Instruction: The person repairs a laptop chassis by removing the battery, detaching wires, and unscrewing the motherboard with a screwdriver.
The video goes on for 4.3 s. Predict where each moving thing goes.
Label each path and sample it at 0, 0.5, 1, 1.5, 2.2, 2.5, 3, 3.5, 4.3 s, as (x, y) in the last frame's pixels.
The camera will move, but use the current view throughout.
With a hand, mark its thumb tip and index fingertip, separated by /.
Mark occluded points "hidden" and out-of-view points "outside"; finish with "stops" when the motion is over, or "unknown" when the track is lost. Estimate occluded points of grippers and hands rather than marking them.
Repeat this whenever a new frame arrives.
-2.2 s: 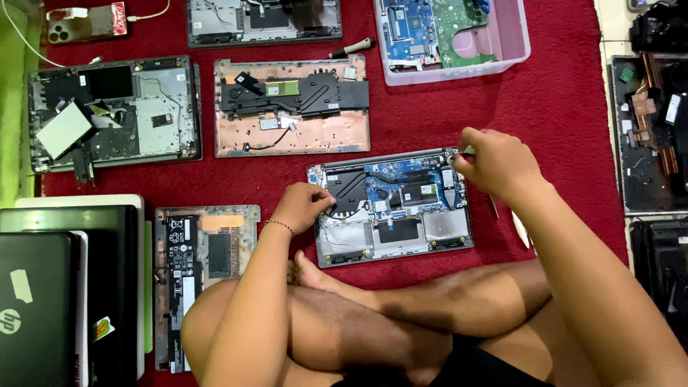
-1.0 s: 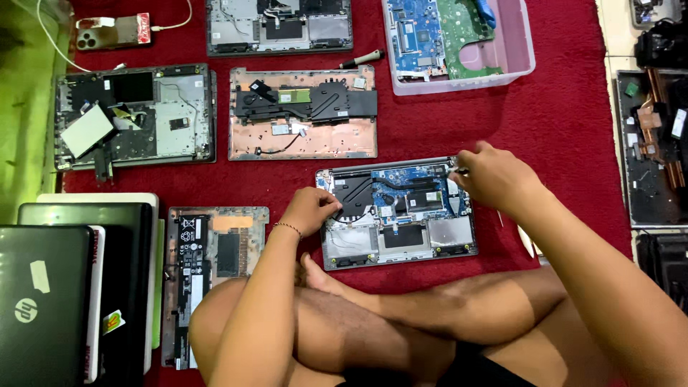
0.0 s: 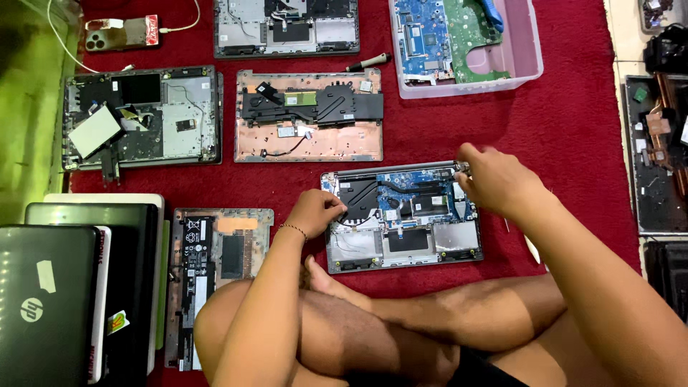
black and silver screwdriver: (464, 168) (468, 169) (469, 169) (471, 171) (480, 173) (491, 175) (489, 181) stops
right hand: (468, 180)/(462, 165) (470, 177)/(467, 145) (477, 180)/(472, 150) (476, 179)/(472, 151) (474, 180)/(481, 169) (483, 181)/(490, 171) (480, 188)/(487, 179) stops

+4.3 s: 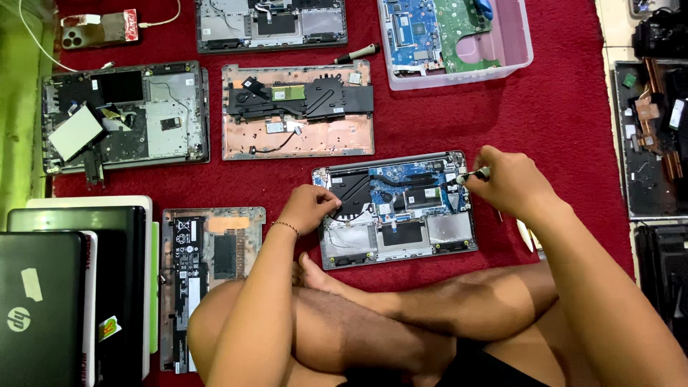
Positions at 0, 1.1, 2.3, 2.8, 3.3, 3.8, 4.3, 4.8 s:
black and silver screwdriver: (480, 173) (465, 174) (460, 168) (458, 173) (464, 175) stops
right hand: (472, 181)/(479, 171) (460, 180)/(473, 183) (459, 176)/(468, 163) (457, 186)/(455, 159) (465, 188)/(453, 146) (468, 187)/(461, 154) (469, 184)/(464, 153) (470, 191)/(470, 165)

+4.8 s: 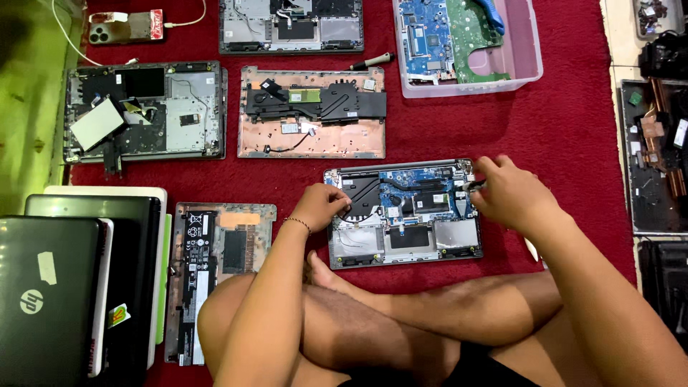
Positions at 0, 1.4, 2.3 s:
black and silver screwdriver: (477, 185) (389, 171) (453, 144)
black cooling fan with heat pipe: (361, 193) (361, 193) (392, 154)
left hand: (348, 203)/(351, 206) (348, 199)/(349, 200) (339, 181)/(341, 180)
right hand: (479, 197)/(480, 173) (396, 189)/(402, 181) (429, 172)/(442, 171)

